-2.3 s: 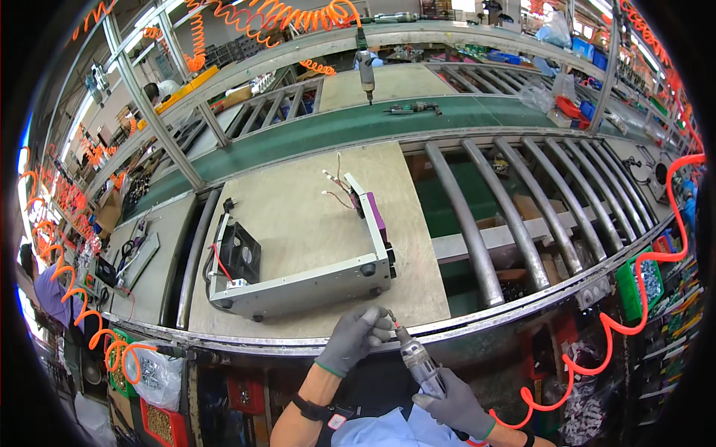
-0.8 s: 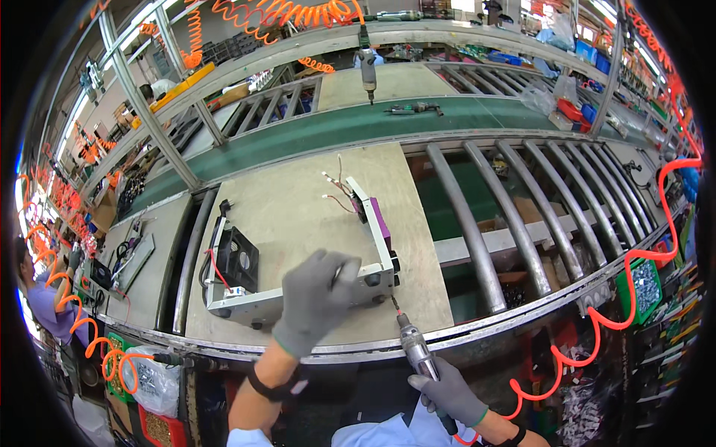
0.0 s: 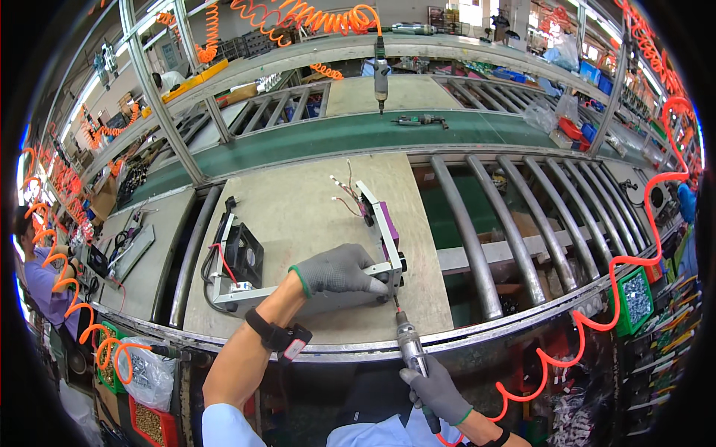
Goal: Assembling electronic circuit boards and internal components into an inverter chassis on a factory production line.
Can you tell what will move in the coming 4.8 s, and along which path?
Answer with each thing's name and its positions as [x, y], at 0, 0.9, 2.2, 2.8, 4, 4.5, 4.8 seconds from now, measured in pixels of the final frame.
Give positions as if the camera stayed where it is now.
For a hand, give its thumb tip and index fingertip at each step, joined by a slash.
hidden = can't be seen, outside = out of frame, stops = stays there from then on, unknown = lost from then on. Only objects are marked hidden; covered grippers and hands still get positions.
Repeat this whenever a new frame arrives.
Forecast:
grey metal inverter chassis with fan: [307, 288] [319, 302] stops
silver pneumatic screwdriver with red hose: [414, 360] [433, 372] [440, 388] [438, 382] [439, 359] [442, 355] [440, 352]
left hand: [386, 293]/[369, 285] [410, 277]/[393, 281] [416, 314]/[421, 323] [405, 304]/[415, 316] [387, 284]/[375, 292] stops
right hand: [405, 374]/[411, 371] [422, 390]/[428, 381] [437, 416]/[441, 405] [434, 409]/[440, 393] [432, 389]/[434, 377] [432, 386]/[438, 377] [430, 384]/[437, 375]

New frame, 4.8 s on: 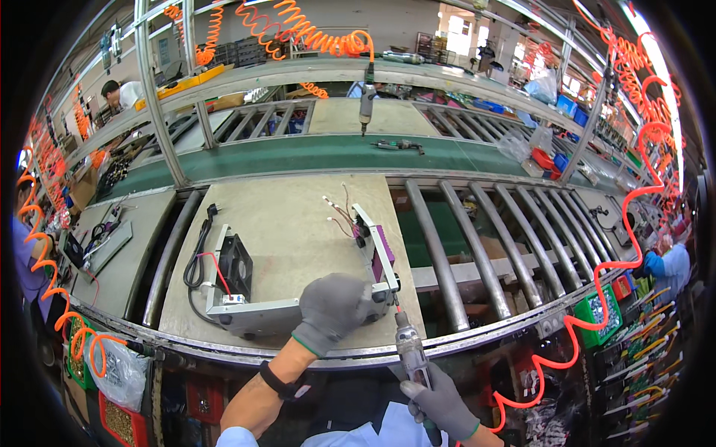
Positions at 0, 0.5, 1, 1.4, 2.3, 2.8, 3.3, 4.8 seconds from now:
grey metal inverter chassis with fan: [298, 308] [307, 296] [289, 288] [294, 295] [350, 292] stops
silver pneumatic screwdriver with red hose: [413, 358] [509, 386] [552, 331] hidden hidden hidden hidden hidden
left hand: [367, 294]/[355, 296] [284, 309]/[270, 299] [277, 320]/[271, 308] [294, 327]/[287, 309] [342, 352]/[330, 333] outside unknown
right hand: [405, 386]/[411, 379] [509, 392]/[515, 384] [546, 336]/[547, 332] [490, 331]/[497, 318] [442, 293]/[453, 290] [425, 294]/[437, 285] [357, 307]/[365, 289] [283, 442]/[268, 434]

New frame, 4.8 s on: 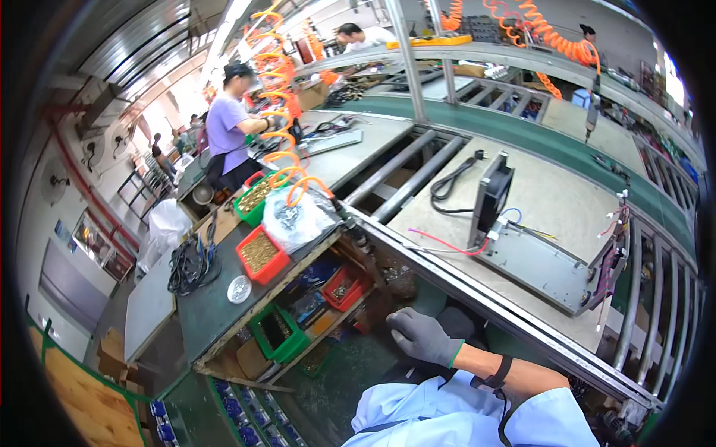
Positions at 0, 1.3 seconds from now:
left hand: [189, 423]/[186, 424] [429, 310]/[413, 291]
right hand: [395, 334]/[391, 319] [459, 308]/[480, 286]

